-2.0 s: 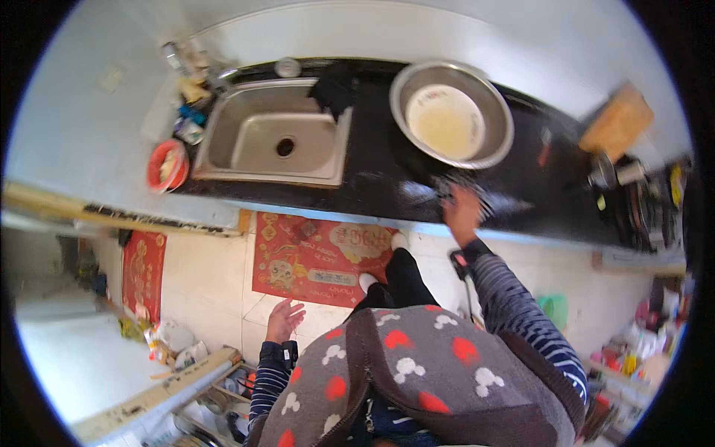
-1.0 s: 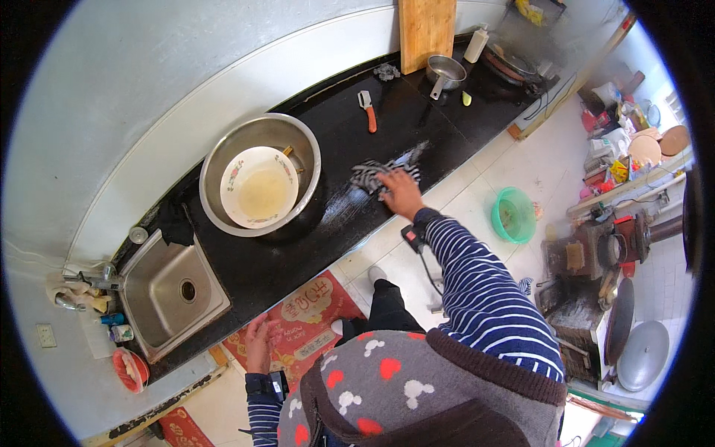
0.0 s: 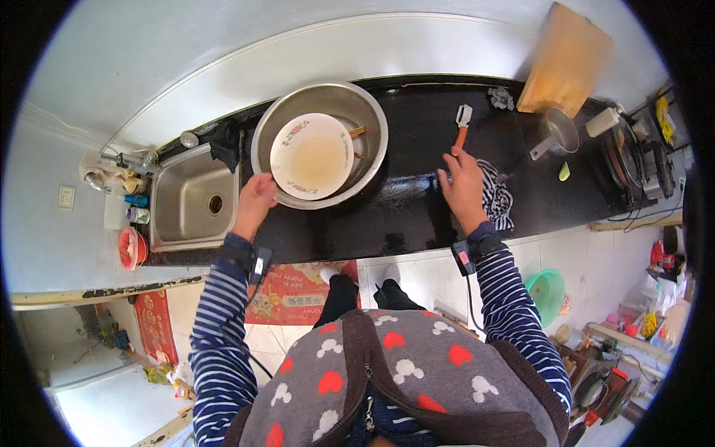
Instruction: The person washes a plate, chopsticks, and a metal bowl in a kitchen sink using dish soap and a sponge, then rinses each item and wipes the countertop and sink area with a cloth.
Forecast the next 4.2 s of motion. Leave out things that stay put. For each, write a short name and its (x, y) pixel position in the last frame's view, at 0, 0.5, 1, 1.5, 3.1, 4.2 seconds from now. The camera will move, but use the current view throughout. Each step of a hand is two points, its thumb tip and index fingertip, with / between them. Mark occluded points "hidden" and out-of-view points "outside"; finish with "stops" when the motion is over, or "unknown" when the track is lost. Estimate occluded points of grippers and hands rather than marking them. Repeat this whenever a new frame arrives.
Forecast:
white floral deep plate: (312, 156) (315, 155) (319, 156) (316, 151) (265, 162) (289, 173)
left hand: (273, 186)/(270, 178) (289, 161)/(286, 152) (291, 162)/(294, 163) (290, 145)/(287, 151) (242, 184)/(250, 166) (279, 212)/(272, 192)
right hand: (443, 172)/(448, 154) (357, 149)/(365, 137) (354, 147)/(357, 143) (324, 193)/(331, 189) (480, 218)/(480, 208) (605, 117)/(610, 117)

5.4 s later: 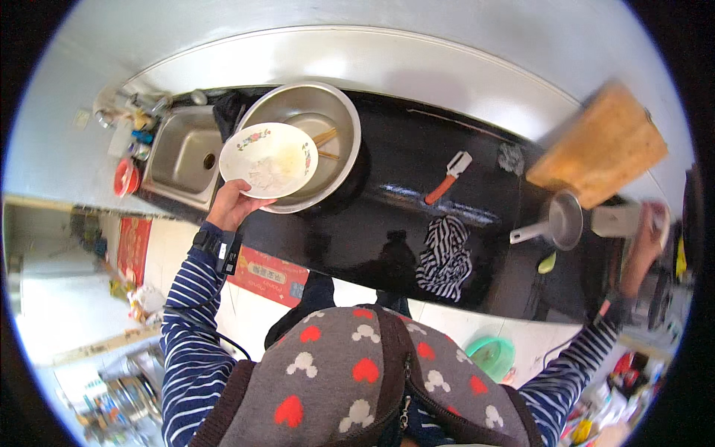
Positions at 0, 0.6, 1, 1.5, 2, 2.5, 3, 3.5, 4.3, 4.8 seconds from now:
white floral deep plate: (268, 161) (273, 163) (274, 165) (275, 164) (278, 163) (279, 144) (284, 153) (285, 154) (289, 167) (291, 168)
white pump soap bottle: (621, 221) (364, 215) (355, 213) (355, 216) (337, 209) (322, 219) (323, 210) (319, 211) (326, 209) (333, 217)
left hand: (248, 188)/(253, 167) (244, 180)/(258, 159) (247, 183)/(263, 165) (249, 182)/(264, 164) (250, 177)/(263, 157) (251, 150)/(259, 117) (255, 163)/(270, 142) (255, 165)/(274, 149) (257, 179)/(276, 166) (260, 180)/(281, 168)
right hand: (646, 208)/(649, 203) (375, 175)/(387, 172) (366, 188)/(388, 168) (372, 200)/(390, 190) (339, 184)/(352, 161) (335, 176)/(339, 149) (322, 162)/(321, 146) (317, 170)/(317, 159) (329, 162)/(326, 153) (331, 172)/(330, 168)

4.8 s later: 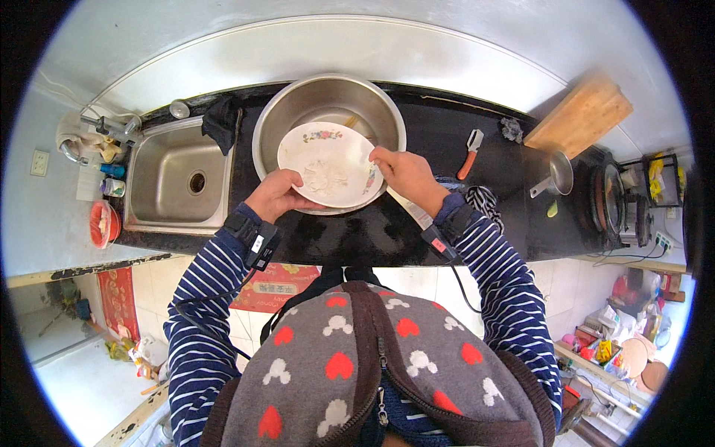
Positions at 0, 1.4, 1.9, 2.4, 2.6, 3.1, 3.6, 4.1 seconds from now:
white floral deep plate: (330, 164) (340, 142) (343, 144) (352, 148) (354, 149) (351, 151) (322, 155) (322, 150)
white pump soap bottle: (409, 203) (422, 157) (430, 170) (421, 171) (420, 171) (430, 168) stops
left hand: (301, 183)/(312, 167) (310, 166)/(315, 149) (313, 168)/(320, 148) (322, 174)/(326, 152) (324, 174)/(328, 152) (319, 176)/(324, 155) (290, 172)/(294, 151) (293, 162)/(299, 156)
right hand: (380, 162)/(375, 159) (428, 130)/(423, 122) (456, 142)/(442, 133) (425, 115)/(417, 119) (424, 119)/(417, 121) (424, 113)/(421, 116) (345, 210)/(334, 182) (301, 192)/(297, 179)

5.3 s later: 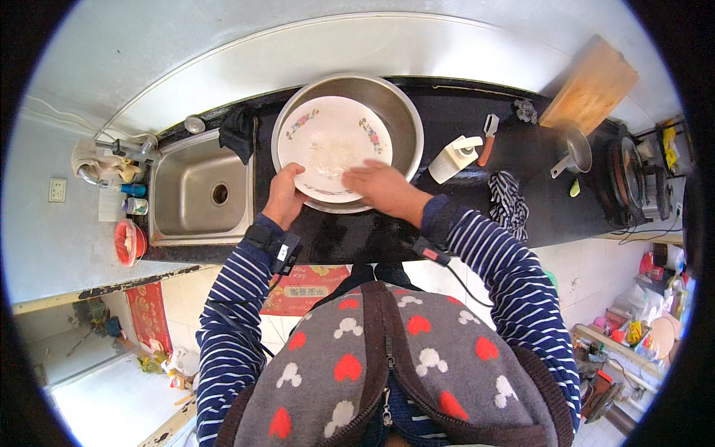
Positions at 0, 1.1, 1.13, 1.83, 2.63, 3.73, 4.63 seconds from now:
white floral deep plate: (334, 149) (323, 145) (325, 143) (335, 143) (335, 149) (318, 134) (309, 151)
left hand: (302, 165)/(310, 159) (291, 161)/(301, 153) (295, 163)/(306, 154) (309, 168)/(315, 157) (304, 174)/(303, 161) (299, 167)/(294, 139) (277, 170)/(292, 153)
right hand: (359, 188)/(350, 179) (347, 193)/(339, 181) (342, 195)/(334, 185) (328, 195)/(328, 189) (368, 192)/(362, 170) (361, 140)/(365, 139) (332, 203)/(320, 183)

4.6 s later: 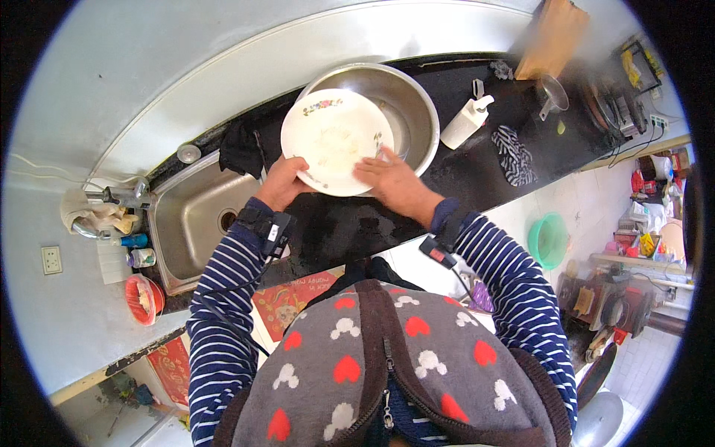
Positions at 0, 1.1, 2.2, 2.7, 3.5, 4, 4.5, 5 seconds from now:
white floral deep plate: (336, 142) (343, 133) (282, 170) (225, 219) (182, 250) (180, 243) (178, 244) (201, 240)
chrome faucet lever: (142, 187) (142, 187) (142, 187) (142, 187) (147, 185) (154, 180) stops
left hand: (309, 167)/(315, 151) (316, 162)/(323, 152) (253, 196)/(261, 180) (212, 250)/(217, 232) (178, 279)/(181, 265) (176, 271)/(180, 258) (174, 271)/(177, 257) (192, 265)/(196, 255)
right hand: (372, 188)/(355, 171) (350, 188)/(349, 181) (335, 201)/(315, 187) (284, 200)/(256, 191) (161, 195)/(146, 189) (174, 197)/(155, 194) (181, 197)/(163, 193) (214, 232)/(214, 232)

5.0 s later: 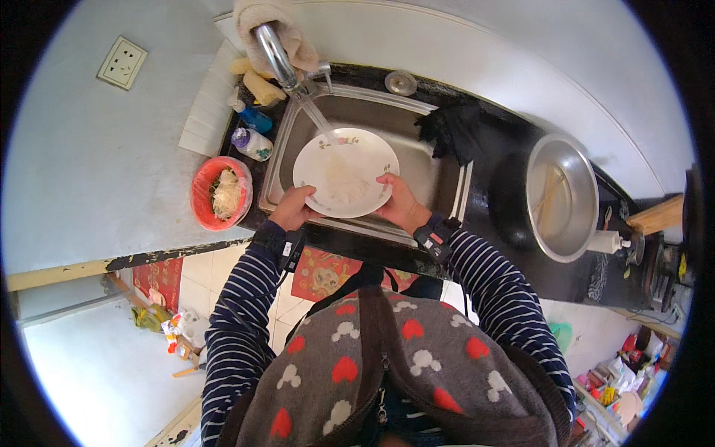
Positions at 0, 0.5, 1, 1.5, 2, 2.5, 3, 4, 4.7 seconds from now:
left hand: (315, 191)/(317, 181) (372, 219)/(378, 204) (355, 209)/(358, 189) (321, 183)/(333, 157) (331, 198)/(335, 181) (316, 193)/(324, 179) (327, 190)/(336, 186) (304, 187)/(314, 178) (311, 190)/(321, 184)
right hand: (378, 177)/(363, 174) (376, 188)/(367, 183) (374, 197)/(372, 185) (377, 194)/(376, 179) (375, 195)/(377, 179) (332, 220)/(328, 205) (333, 212)/(334, 205) (370, 205)/(362, 190) (341, 217)/(343, 212)

